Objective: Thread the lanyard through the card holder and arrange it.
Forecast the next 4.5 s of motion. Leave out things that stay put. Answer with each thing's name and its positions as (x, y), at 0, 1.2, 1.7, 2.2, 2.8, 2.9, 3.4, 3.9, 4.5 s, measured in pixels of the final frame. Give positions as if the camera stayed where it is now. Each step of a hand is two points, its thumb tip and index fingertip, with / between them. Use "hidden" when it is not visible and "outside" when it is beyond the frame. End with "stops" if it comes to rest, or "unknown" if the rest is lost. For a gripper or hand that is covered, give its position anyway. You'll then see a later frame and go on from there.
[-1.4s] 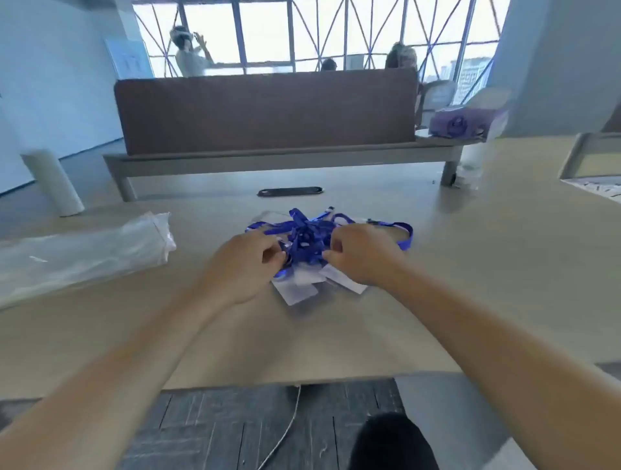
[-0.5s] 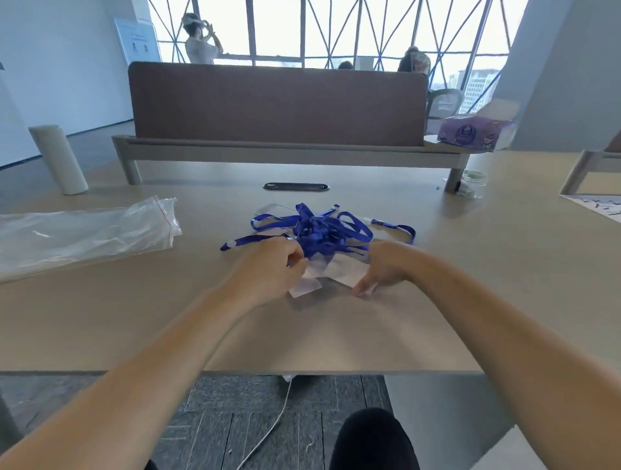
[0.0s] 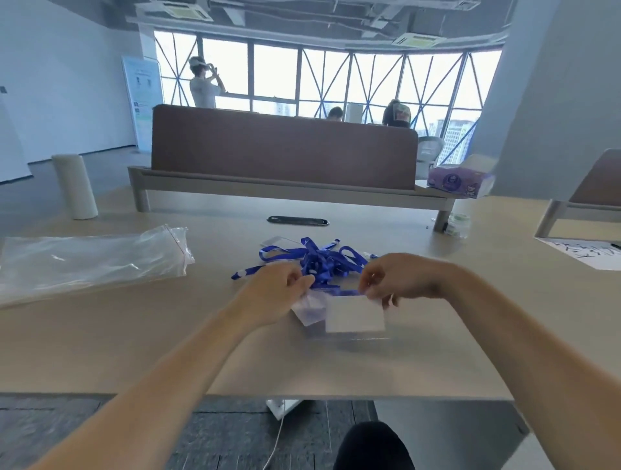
clear card holder with white card: (354, 315) (217, 256) (221, 240) (251, 260) (259, 274) (257, 275) (220, 227) (211, 229) (212, 227)
blue lanyard: hidden (258, 268) (264, 243) (246, 242) (243, 251) (240, 248) (201, 220) (207, 246) (217, 239)
left hand: (310, 275)/(302, 289) (204, 243)/(206, 249) (199, 227)/(207, 231) (225, 238)/(236, 243) (241, 257)/(240, 258) (234, 258)/(236, 258) (193, 221)/(194, 218) (184, 225)/(184, 222) (189, 216)/(190, 214)
right hand: (373, 294)/(365, 294) (272, 263)/(272, 269) (260, 233)/(260, 237) (244, 226)/(244, 229) (237, 235)/(239, 234) (241, 232)/(242, 229) (253, 239)/(247, 241) (219, 266)/(224, 280) (244, 224)/(240, 233)

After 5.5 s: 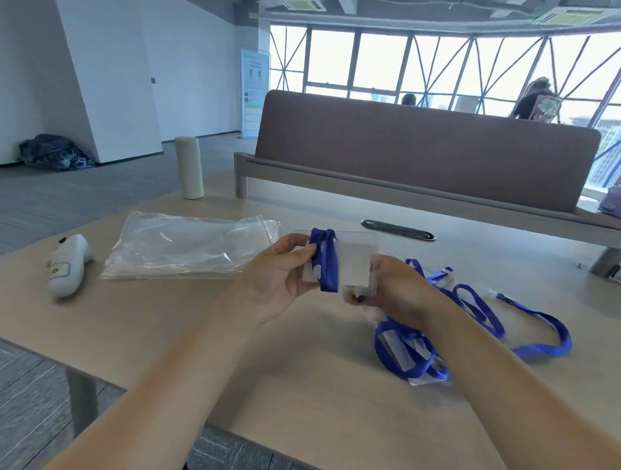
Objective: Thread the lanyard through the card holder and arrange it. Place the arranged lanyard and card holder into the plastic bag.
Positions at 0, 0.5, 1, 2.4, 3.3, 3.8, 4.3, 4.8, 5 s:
clear card holder with white card: (343, 264) (315, 245) (311, 256) (304, 271) (326, 274) (330, 274) (338, 262) stops
blue lanyard: (326, 260) (301, 248) (306, 254) (288, 260) (313, 263) (317, 262) (326, 249) (325, 247) (320, 249)
clear zip plastic bag: (189, 246) (189, 246) (189, 246) (189, 246) (210, 248) (215, 256) (255, 244) stops
left hand: (318, 250)/(318, 243) (287, 241)/(288, 238) (297, 238)/(297, 241) (269, 235)/(266, 238) (281, 272)/(269, 265) (292, 282)/(271, 270) (299, 246)/(289, 250) (303, 243)/(302, 249) (306, 242)/(304, 249)
right hand: (352, 284)/(343, 283) (329, 288)/(318, 295) (320, 254)/(321, 255) (294, 246)/(291, 244) (317, 252)/(317, 246) (322, 250)/(321, 246) (333, 234)/(330, 234) (330, 231)/(337, 227) (326, 232)/(332, 226)

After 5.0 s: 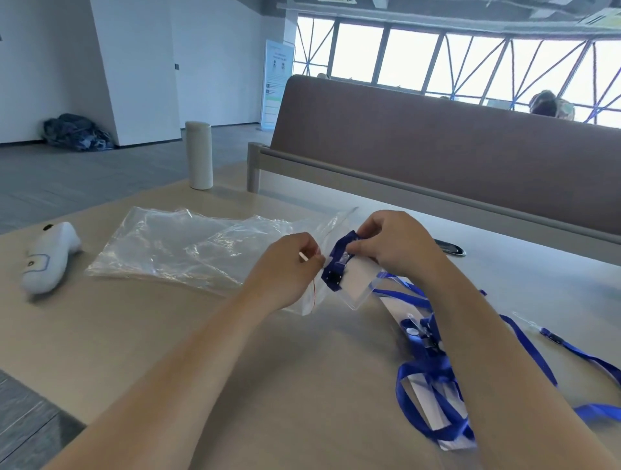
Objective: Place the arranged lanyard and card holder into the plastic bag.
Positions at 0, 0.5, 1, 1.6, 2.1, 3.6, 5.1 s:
clear card holder with white card: (353, 275) (345, 280) (326, 290) (328, 270) (325, 273) (320, 253) hidden
blue lanyard: (338, 262) (332, 263) (319, 273) (320, 268) (324, 259) (318, 252) (316, 296)
clear zip plastic bag: (260, 254) (263, 254) (257, 254) (257, 253) (255, 251) (323, 249) (291, 269)
left hand: (322, 251)/(318, 260) (320, 254)/(322, 257) (310, 246)/(310, 257) (314, 242)/(315, 250) (316, 246)/(319, 255) (285, 217)/(286, 226) (286, 257)/(286, 264)
right hand: (346, 242)/(353, 235) (338, 245)/(350, 248) (331, 274)/(329, 265) (345, 246)/(342, 248) (340, 258)/(332, 253) (384, 240)/(369, 230) (299, 259)/(297, 264)

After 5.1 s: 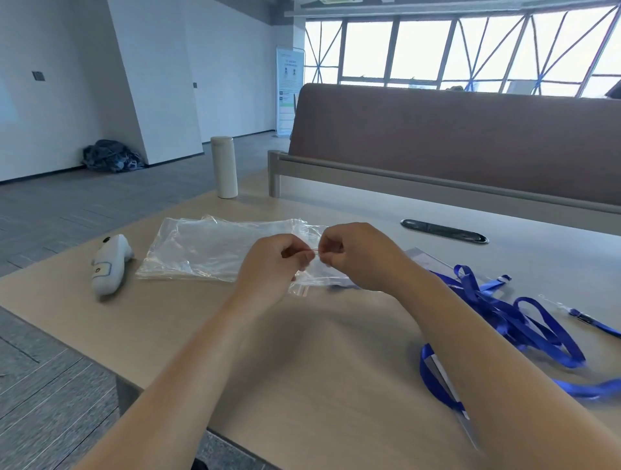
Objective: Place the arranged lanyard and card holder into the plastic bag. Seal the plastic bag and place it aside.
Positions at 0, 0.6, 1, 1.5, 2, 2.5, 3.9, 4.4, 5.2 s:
clear card holder with white card: hidden (344, 273) (342, 274) (345, 282) (355, 295) (363, 270) hidden outside outside
blue lanyard: (340, 285) (344, 272) (341, 273) (344, 282) (353, 293) (357, 266) hidden outside outside
clear zip plastic bag: (315, 262) (336, 264) (339, 268) (345, 273) (350, 273) (356, 227) hidden outside outside
left hand: (310, 252)/(310, 258) (310, 243)/(301, 225) (314, 245)/(311, 252) (307, 244)/(301, 251) (281, 237)/(284, 243) (278, 179)/(287, 183) unknown
right hand: (322, 252)/(320, 257) (355, 242)/(346, 249) (353, 246)/(353, 249) (399, 245)/(400, 250) (426, 237)/(422, 247) (437, 169)/(427, 178) unknown

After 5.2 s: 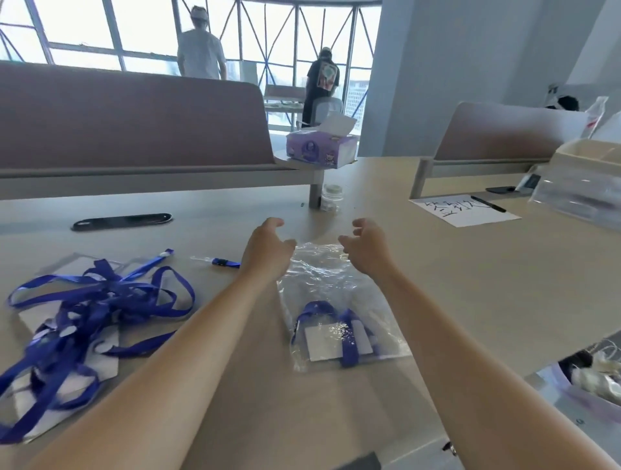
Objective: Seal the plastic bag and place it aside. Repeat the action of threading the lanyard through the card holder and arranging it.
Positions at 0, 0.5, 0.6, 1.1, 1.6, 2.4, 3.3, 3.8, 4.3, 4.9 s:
clear card holder with white card: hidden (72, 275) (72, 275) (72, 275) (65, 280) (8, 278) outside outside outside outside
blue lanyard: hidden hidden hidden hidden hidden hidden (51, 324) (33, 327) outside outside
left hand: (292, 238)/(281, 219) (134, 260)/(147, 264) (64, 270)/(79, 274) outside outside outside outside outside outside outside
right hand: (339, 238)/(352, 225) (192, 260)/(191, 262) (137, 268)/(134, 272) (53, 264)/(53, 271) (51, 293)/(93, 268) (12, 251)/(9, 253) (39, 317)/(63, 314) (36, 327)/(52, 320) outside outside

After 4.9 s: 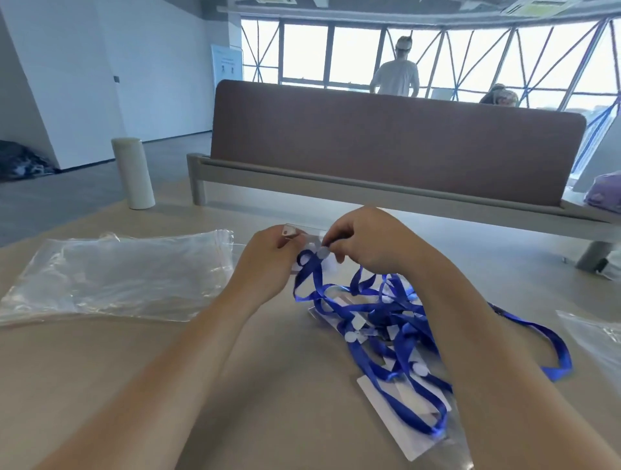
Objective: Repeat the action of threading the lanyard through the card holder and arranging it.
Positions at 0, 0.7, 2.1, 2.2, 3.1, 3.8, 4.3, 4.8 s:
clear card holder with white card: (315, 254) (331, 276) (334, 281) (335, 283) (276, 227) (309, 244) (317, 296) (289, 246)
blue lanyard: (312, 273) (320, 278) (310, 281) (313, 287) (267, 245) (287, 235) (312, 247) (281, 236)
left hand: (299, 233)/(312, 245) (313, 250)/(316, 257) (321, 250)/(319, 261) (324, 253)/(323, 261) (250, 217)/(251, 216) (287, 228)/(294, 230) (306, 261)/(308, 258) (269, 230)/(269, 226)
right hand: (330, 243)/(324, 249) (325, 248)/(331, 242) (331, 233)/(333, 235) (327, 240)/(328, 242) (264, 268)/(277, 288) (335, 242)/(320, 241) (329, 230)/(332, 229) (298, 242)/(299, 234)

